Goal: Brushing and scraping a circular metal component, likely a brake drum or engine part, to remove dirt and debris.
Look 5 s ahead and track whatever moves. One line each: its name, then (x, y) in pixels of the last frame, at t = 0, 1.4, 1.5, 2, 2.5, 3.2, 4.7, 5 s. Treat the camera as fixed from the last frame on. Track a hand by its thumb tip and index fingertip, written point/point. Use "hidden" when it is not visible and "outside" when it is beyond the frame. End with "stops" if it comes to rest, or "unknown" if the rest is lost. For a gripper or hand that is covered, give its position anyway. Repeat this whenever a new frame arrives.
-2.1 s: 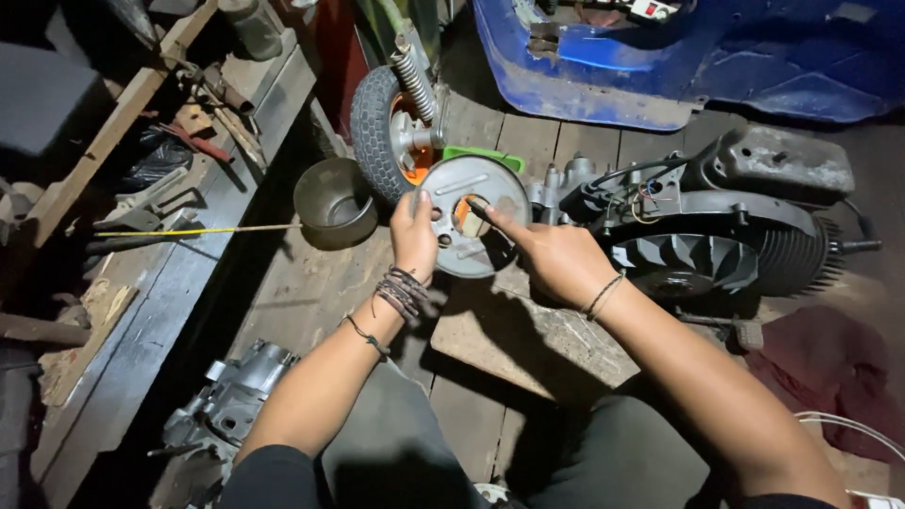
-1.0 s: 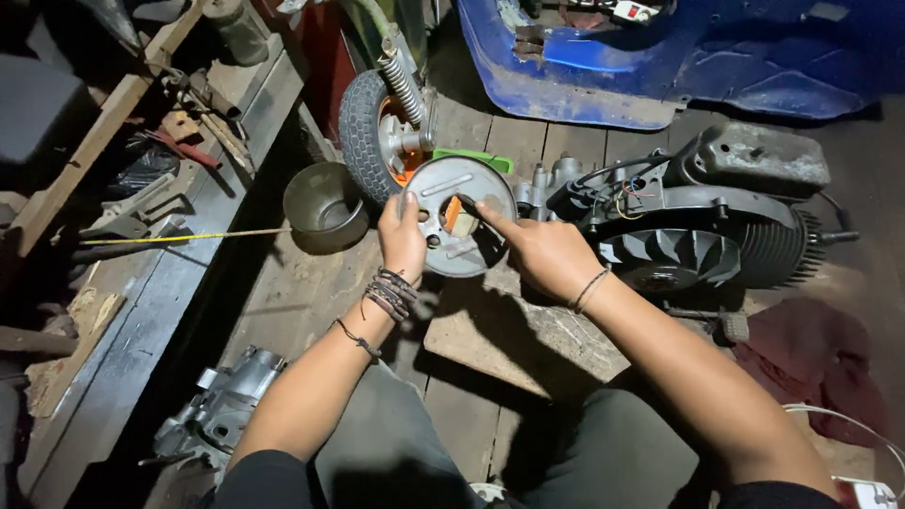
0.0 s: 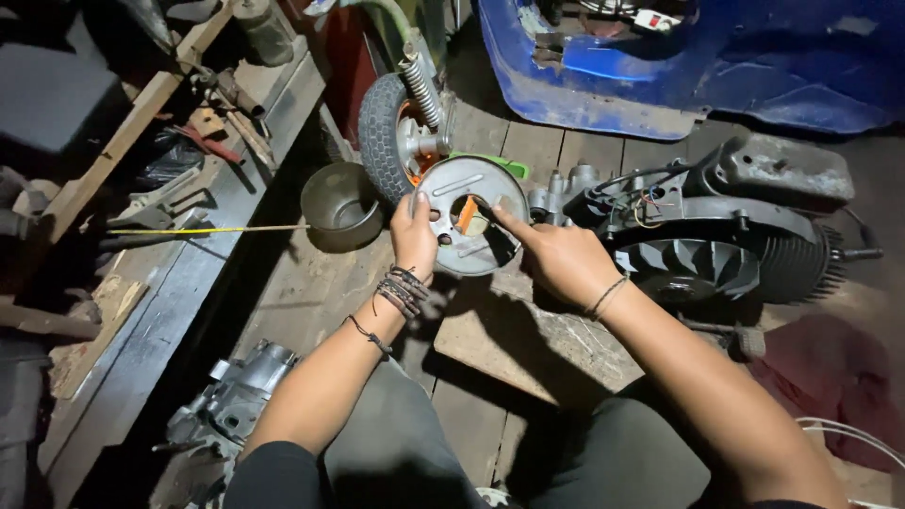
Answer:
round gray metal brake plate: (471, 215) (465, 199) (478, 208) (478, 209) (459, 200) (462, 203) (469, 211) (473, 216)
left hand: (418, 196)/(429, 199) (417, 186)/(427, 190) (439, 192)/(444, 195) (429, 191)/(438, 193) (405, 187)/(416, 191) (411, 189)/(419, 189) (427, 192)/(440, 194) (435, 196)/(447, 194)

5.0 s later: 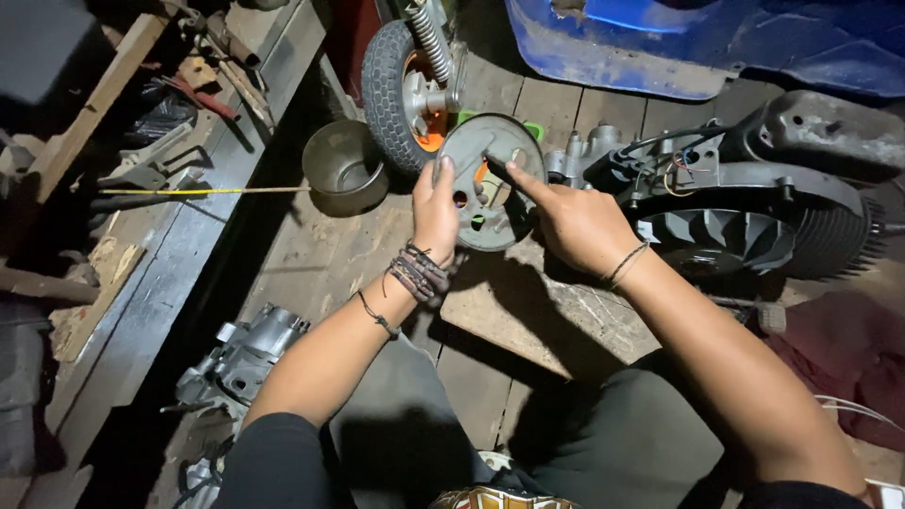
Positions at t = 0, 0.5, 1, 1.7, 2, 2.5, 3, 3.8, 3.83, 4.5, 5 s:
round gray metal brake plate: (489, 181) (473, 166) (457, 154) (477, 163) (490, 164) (478, 164) (488, 168) (475, 152) (472, 153) (470, 152) (485, 155)
black wire brush: (505, 173) (502, 173) (507, 175) (504, 168) (501, 164) (510, 171) (508, 167) (563, 129) (554, 134) (507, 168) (512, 165)
left hand: (448, 159)/(461, 156) (425, 146)/(434, 139) (406, 147)/(415, 134) (424, 149)/(441, 139) (439, 150)/(459, 149) (427, 147)/(445, 139) (437, 154)/(452, 146) (415, 147)/(448, 156) (416, 146)/(446, 156) (409, 142)/(435, 153) (433, 157)/(464, 170)
right hand: (546, 213)/(516, 164) (550, 211)/(516, 168) (554, 218)/(519, 170) (545, 213)/(517, 160) (538, 212)/(511, 161) (546, 212)/(519, 163) (544, 210)/(518, 158) (574, 176)/(583, 111) (569, 182)/(572, 116) (534, 216)/(515, 152) (535, 205)/(527, 138)

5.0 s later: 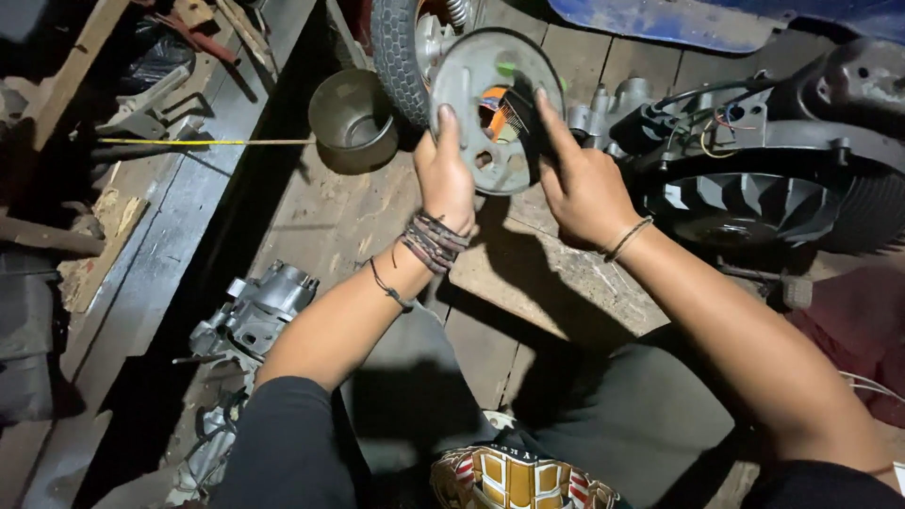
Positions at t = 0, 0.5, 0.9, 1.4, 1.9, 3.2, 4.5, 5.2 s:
round gray metal brake plate: (498, 112) (482, 111) (482, 110) (470, 105) (494, 121) (488, 122) (452, 102) (479, 118)
black wire brush: (527, 123) (519, 124) (520, 130) (519, 131) (519, 126) (513, 132) (501, 138) (508, 134)
left hand: (440, 114)/(474, 128) (424, 108)/(451, 126) (425, 108)/(452, 119) (407, 109)/(437, 120) (436, 114)/(463, 132) (426, 116)/(451, 125) (385, 92)/(418, 107) (407, 113)/(437, 125)
right hand: (551, 168)/(545, 91) (544, 171)/(527, 98) (541, 173)/(529, 102) (545, 174)/(527, 102) (537, 172)/(525, 97) (536, 174)/(516, 106) (536, 187)/(512, 120) (537, 181)/(516, 114)

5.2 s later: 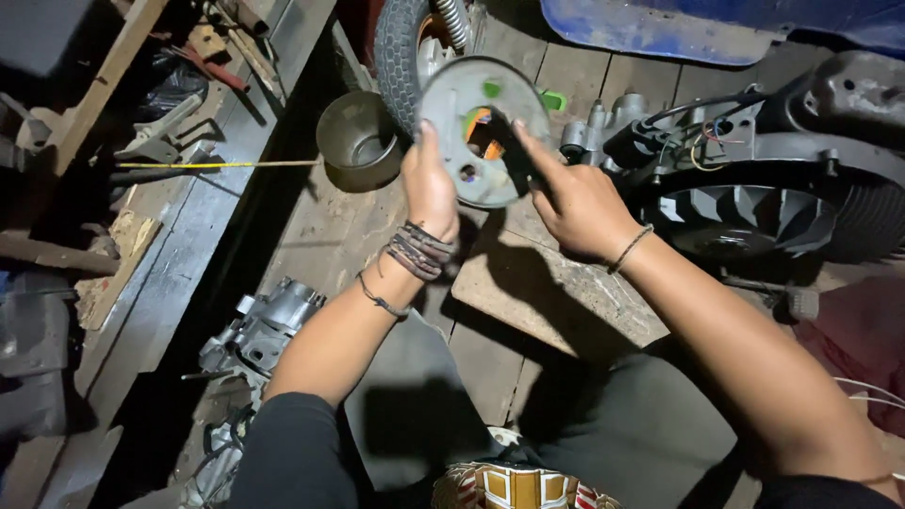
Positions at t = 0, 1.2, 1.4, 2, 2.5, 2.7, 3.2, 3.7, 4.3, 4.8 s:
round gray metal brake plate: (484, 133) (482, 138) (495, 140) (461, 121) (465, 125) (490, 136) (481, 132) (499, 135) (476, 126) (503, 145)
left hand: (413, 128)/(443, 139) (417, 128)/(446, 139) (434, 129)/(464, 145) (392, 118)/(424, 126) (397, 117)/(427, 124) (427, 125)/(457, 136) (418, 123)/(452, 137) (443, 131)/(471, 150) (409, 126)/(442, 139) (441, 133)/(472, 149)

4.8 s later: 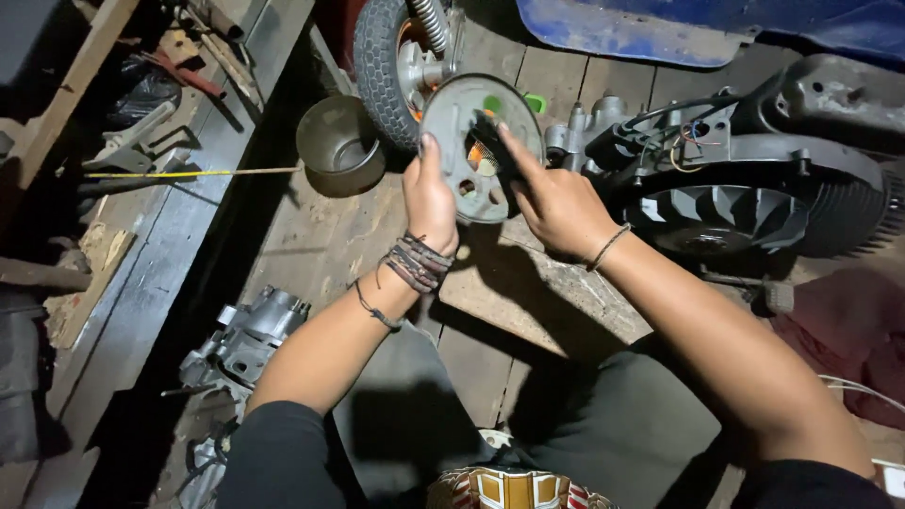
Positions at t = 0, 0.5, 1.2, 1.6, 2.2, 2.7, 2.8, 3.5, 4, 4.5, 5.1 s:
round gray metal brake plate: (482, 148) (458, 133) (457, 136) (449, 126) (473, 134) (466, 139) (467, 139) (473, 144) (474, 142) (486, 148) (462, 136)
left hand: (420, 138)/(451, 154) (389, 125)/(425, 136) (390, 128)/(427, 142) (385, 130)/(412, 134) (409, 134)/(439, 143) (404, 128)/(437, 140) (404, 130)/(437, 143) (421, 135)/(447, 151) (419, 133)/(449, 152) (425, 140)/(455, 158) (396, 129)/(432, 144)

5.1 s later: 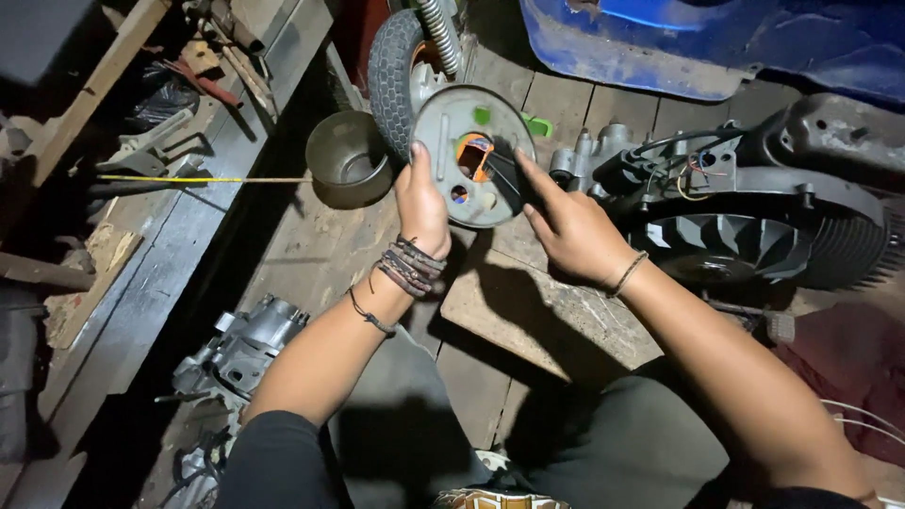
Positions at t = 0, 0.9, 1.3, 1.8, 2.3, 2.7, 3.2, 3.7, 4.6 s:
round gray metal brake plate: (472, 157) (457, 145) (474, 153) (486, 163) (476, 162) (477, 158) (497, 172) (479, 159) (476, 158)
black wire brush: (509, 174) (513, 168) (510, 175) (508, 177) (503, 180) (508, 179) (515, 171) (513, 178) (526, 159)
left hand: (409, 148)/(442, 164) (392, 127)/(426, 141) (407, 151)/(432, 166) (430, 149)/(460, 163) (413, 147)/(442, 166) (418, 152)/(444, 168) (440, 153)/(469, 170) (418, 142)/(450, 159) (410, 134)/(444, 152)
right hand: (533, 211)/(519, 151) (538, 211)/(524, 146) (531, 215)/(516, 153) (529, 216)/(513, 154) (528, 217)/(510, 156) (530, 219)/(516, 160) (534, 209)/(521, 148) (535, 215)/(519, 155) (547, 201)/(536, 137)

